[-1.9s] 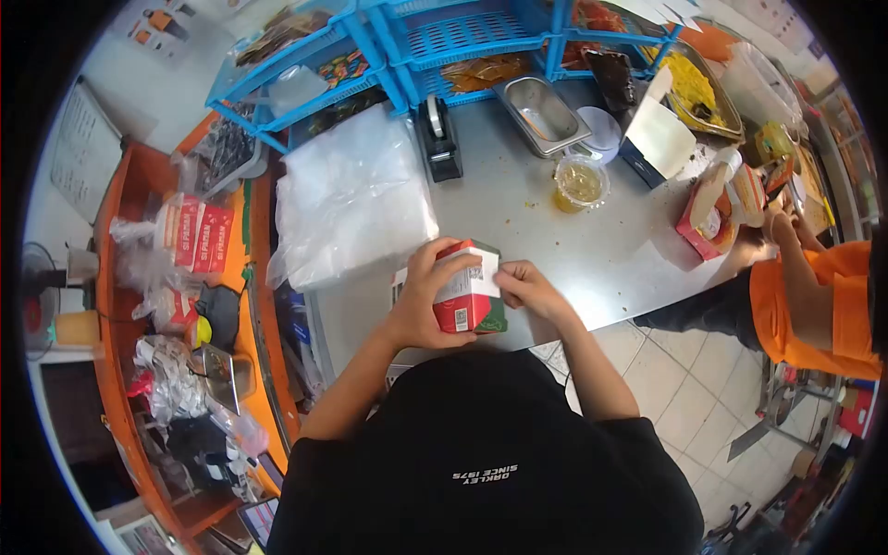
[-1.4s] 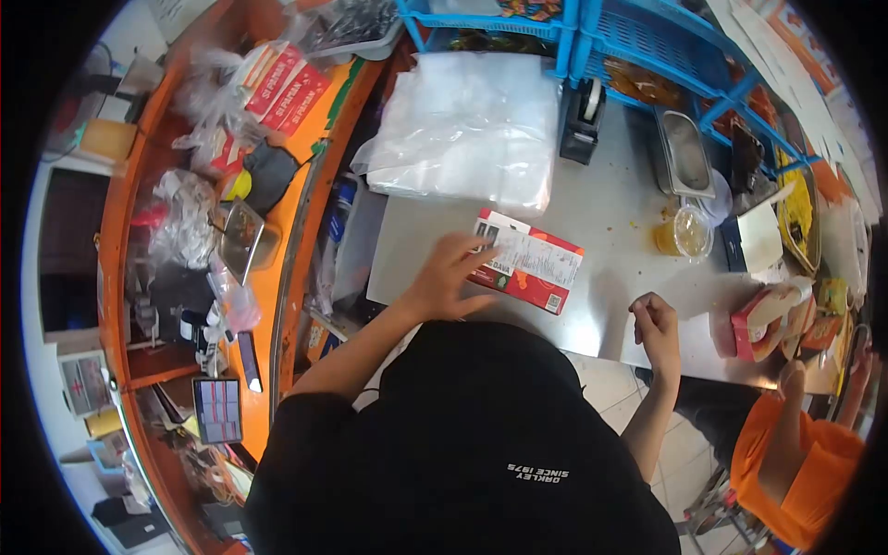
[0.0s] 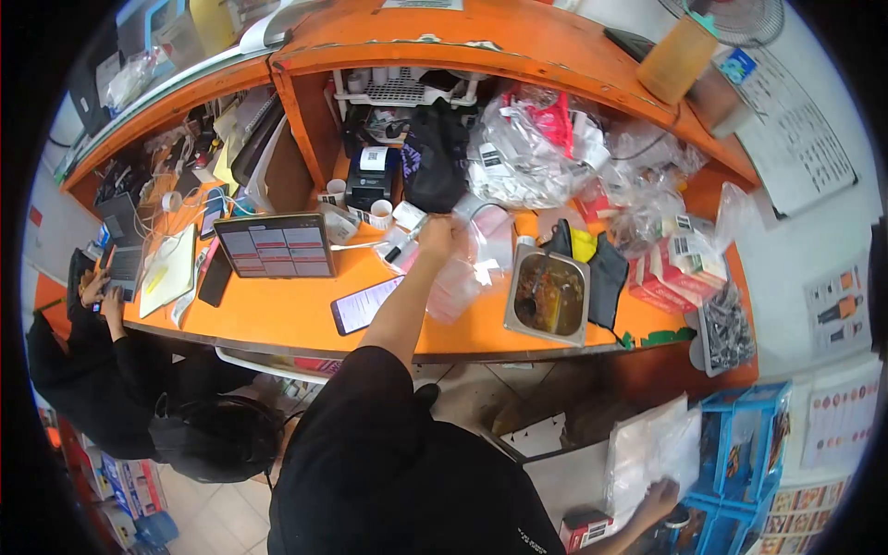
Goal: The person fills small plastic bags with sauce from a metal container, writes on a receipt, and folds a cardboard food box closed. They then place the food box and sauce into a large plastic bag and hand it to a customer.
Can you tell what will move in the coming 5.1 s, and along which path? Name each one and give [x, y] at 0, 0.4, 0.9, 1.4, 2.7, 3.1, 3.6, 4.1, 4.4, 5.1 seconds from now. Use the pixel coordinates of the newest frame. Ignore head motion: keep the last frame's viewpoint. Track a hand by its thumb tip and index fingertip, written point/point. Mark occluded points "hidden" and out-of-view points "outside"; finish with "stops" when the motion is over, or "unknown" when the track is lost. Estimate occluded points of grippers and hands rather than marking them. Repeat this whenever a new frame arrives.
small clear plastic bag: [469, 250] [460, 245] [417, 263] [438, 365] [331, 385] [331, 391] [325, 385] [330, 402] [322, 404] [319, 360]
left hand: [454, 226]/[452, 219] [448, 219]/[447, 216] [409, 271]/[403, 262] [416, 362]/[414, 357] [298, 289]/[272, 259] [288, 305]/[280, 298] [332, 373]/[324, 385] [321, 377]/[319, 392] [321, 380]/[317, 395] [313, 342]/[314, 340]
right hand: [665, 477]/[660, 479] [556, 289]/[555, 294] [426, 272]/[426, 263] [442, 360]/[440, 343] [341, 376]/[350, 381] [336, 366]/[340, 373] [329, 351]/[326, 364] [347, 345]/[337, 378] [326, 350]/[321, 373] [319, 352]/[322, 356]

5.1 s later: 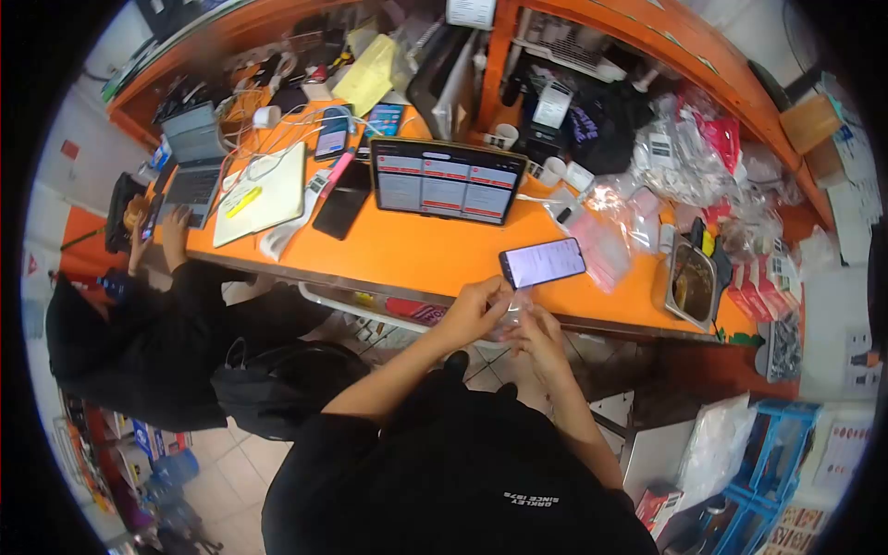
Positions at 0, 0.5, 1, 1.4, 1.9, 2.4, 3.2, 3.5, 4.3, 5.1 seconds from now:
small clear plastic bag: [512, 316] [556, 333] [560, 348] [556, 343] [537, 328] [520, 331] [526, 328] [521, 323] [515, 342] [574, 395]
left hand: [502, 296]/[503, 294] [556, 317]/[552, 315] [542, 329]/[543, 340] [540, 355]/[534, 354] [504, 303]/[495, 299] [497, 305]/[503, 305] [517, 319]/[519, 302] [526, 332]/[513, 312] [455, 238]/[425, 206] [586, 376]/[596, 367]
right hand: [520, 309]/[519, 312] [561, 338]/[566, 352] [574, 338]/[565, 332] [561, 333]/[572, 342] [568, 332]/[575, 332] [546, 328]/[546, 323] [548, 312]/[549, 315] [538, 321]/[541, 326] [546, 329]/[548, 335] [602, 389]/[605, 388]

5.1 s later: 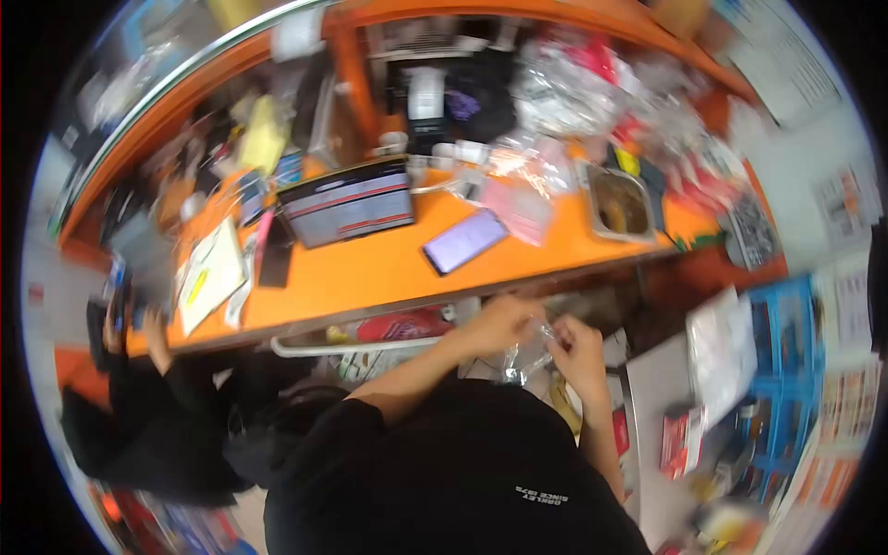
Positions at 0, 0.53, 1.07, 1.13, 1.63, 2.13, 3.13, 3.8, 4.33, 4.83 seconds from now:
small clear plastic bag: [527, 351] [625, 370] [670, 391] [679, 382] [701, 416] [715, 407] [718, 409] [713, 431] [714, 492] [691, 498]
left hand: [532, 329]/[538, 317] [644, 348]/[642, 348] [687, 366]/[679, 374] [692, 348]/[684, 356] [713, 402]/[714, 398] [717, 379]/[715, 376] [726, 388]/[720, 395] [704, 416]/[705, 408] [714, 488]/[724, 485] [691, 488]/[700, 483]
right hand: [554, 335]/[557, 334] [640, 375]/[646, 369] [675, 408]/[678, 405] [680, 416]/[683, 414] [700, 416]/[707, 415] [720, 429]/[722, 429] [711, 422]/[714, 426] [724, 444]/[728, 444] [709, 500]/[710, 498] [710, 506]/[732, 499]

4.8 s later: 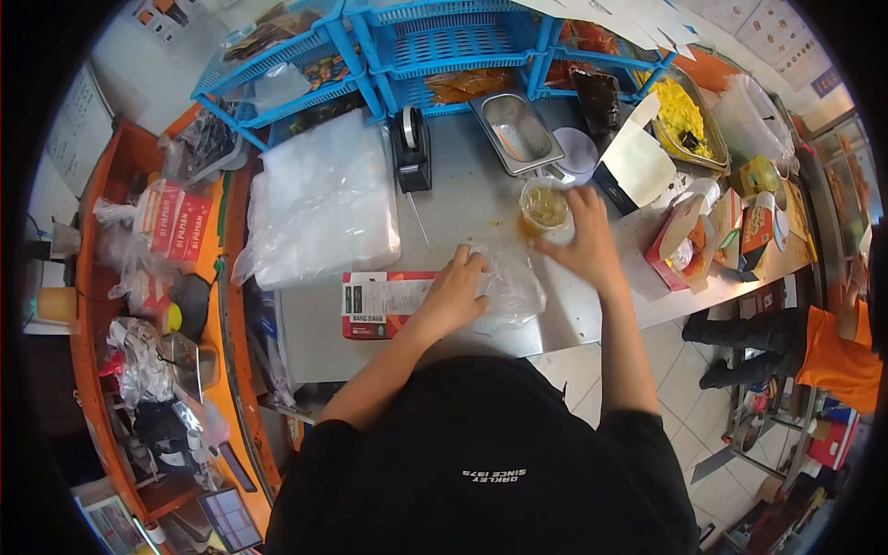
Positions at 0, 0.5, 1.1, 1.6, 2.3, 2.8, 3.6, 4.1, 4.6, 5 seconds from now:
small clear plastic bag: [506, 286] [518, 300] [524, 293] [523, 295] [493, 319] [468, 338] [697, 349] [510, 267] [509, 307] [487, 303]
lidded plastic cup of yellow sauce: [542, 211] [549, 253] [528, 282] [520, 287] [488, 307] [462, 322] [678, 310] [510, 266] [506, 312] [484, 304]
left hand: [481, 291]/[484, 265] [494, 283]/[504, 260] [507, 251]/[502, 254] [500, 269]/[495, 262] [531, 317]/[529, 258] [516, 304]/[502, 308] [673, 252]/[648, 249] [499, 240]/[499, 241] [505, 286]/[502, 276] [494, 270]/[493, 266]
right hand: [541, 244]/[552, 184] [552, 271]/[552, 206] [530, 316]/[530, 314] [560, 290]/[565, 290] [452, 319]/[468, 309] [566, 290]/[584, 266] [559, 227]/[556, 213] [522, 237]/[523, 247] [518, 282]/[513, 273] [505, 284]/[509, 274]

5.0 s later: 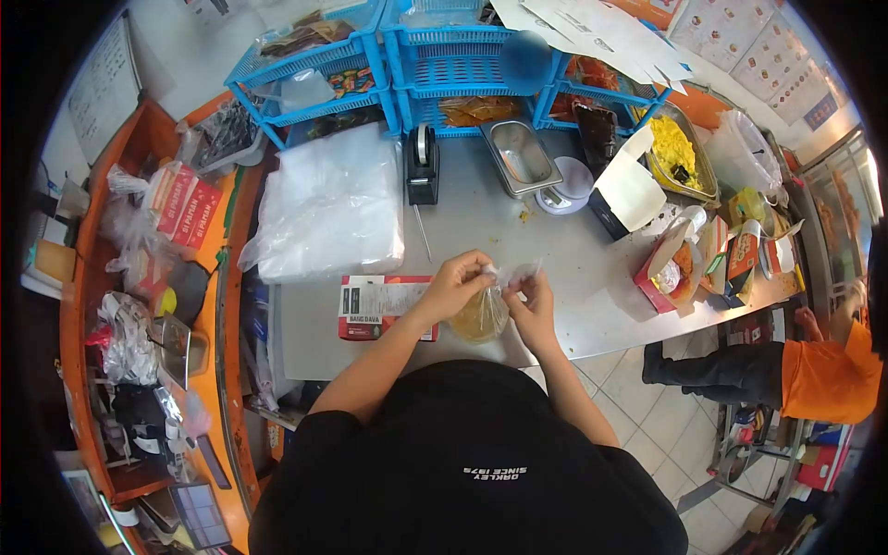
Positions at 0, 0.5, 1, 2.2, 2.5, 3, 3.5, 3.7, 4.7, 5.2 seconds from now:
small clear plastic bag: [484, 308] [489, 337] [490, 345] [483, 340] [481, 343] [492, 345] [473, 326] [425, 286] [418, 278] [414, 275]
lidded plastic cup of yellow sauce: [479, 315] [484, 344] [486, 351] [479, 346] [476, 349] [487, 351] [468, 333] [426, 293] [417, 280] [412, 274]
large clear plastic bag: hidden hidden hidden hidden hidden hidden hidden hidden [270, 193] [302, 208]
left hand: [493, 277]/[492, 273] [499, 294]/[502, 286] [494, 303]/[497, 293] [493, 303]/[502, 290] [490, 309]/[485, 307] [497, 310]/[499, 302] [488, 301]/[485, 296] [400, 242]/[389, 205] [281, 191]/[264, 181] [246, 198]/[266, 195]
right hand: [502, 291]/[507, 282] [505, 299]/[505, 294] [502, 305]/[501, 301] [502, 296]/[500, 294] [499, 296]/[496, 298] [514, 274]/[510, 289] [482, 248]/[486, 273] [415, 257]/[401, 257] [274, 136]/[284, 139] [324, 265]/[328, 218]

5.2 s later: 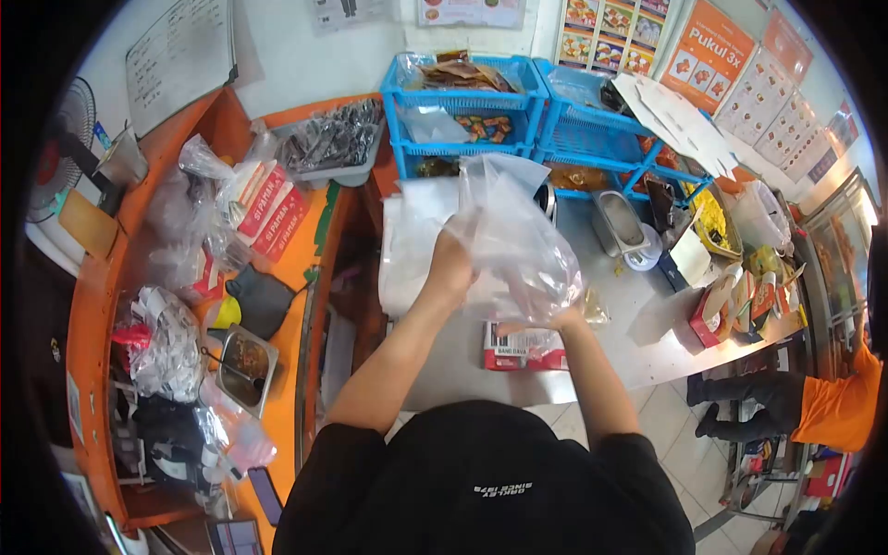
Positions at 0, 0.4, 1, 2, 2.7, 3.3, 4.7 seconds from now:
large clear plastic bag: [513, 243] [515, 295] [468, 290] [509, 283] [479, 315] [481, 326] [502, 328]
left hand: [462, 220]/[484, 223] [480, 286]/[481, 270] [432, 295]/[398, 280] [366, 298]/[356, 275] [432, 305]/[436, 309] [419, 337]/[423, 330] [475, 341]/[454, 324]
right hand: [527, 297]/[510, 256] [640, 320]/[553, 297] [534, 320]/[530, 322] [629, 259]/[619, 255] [514, 296]/[522, 284] [547, 330]/[540, 316] [558, 326]/[566, 307]

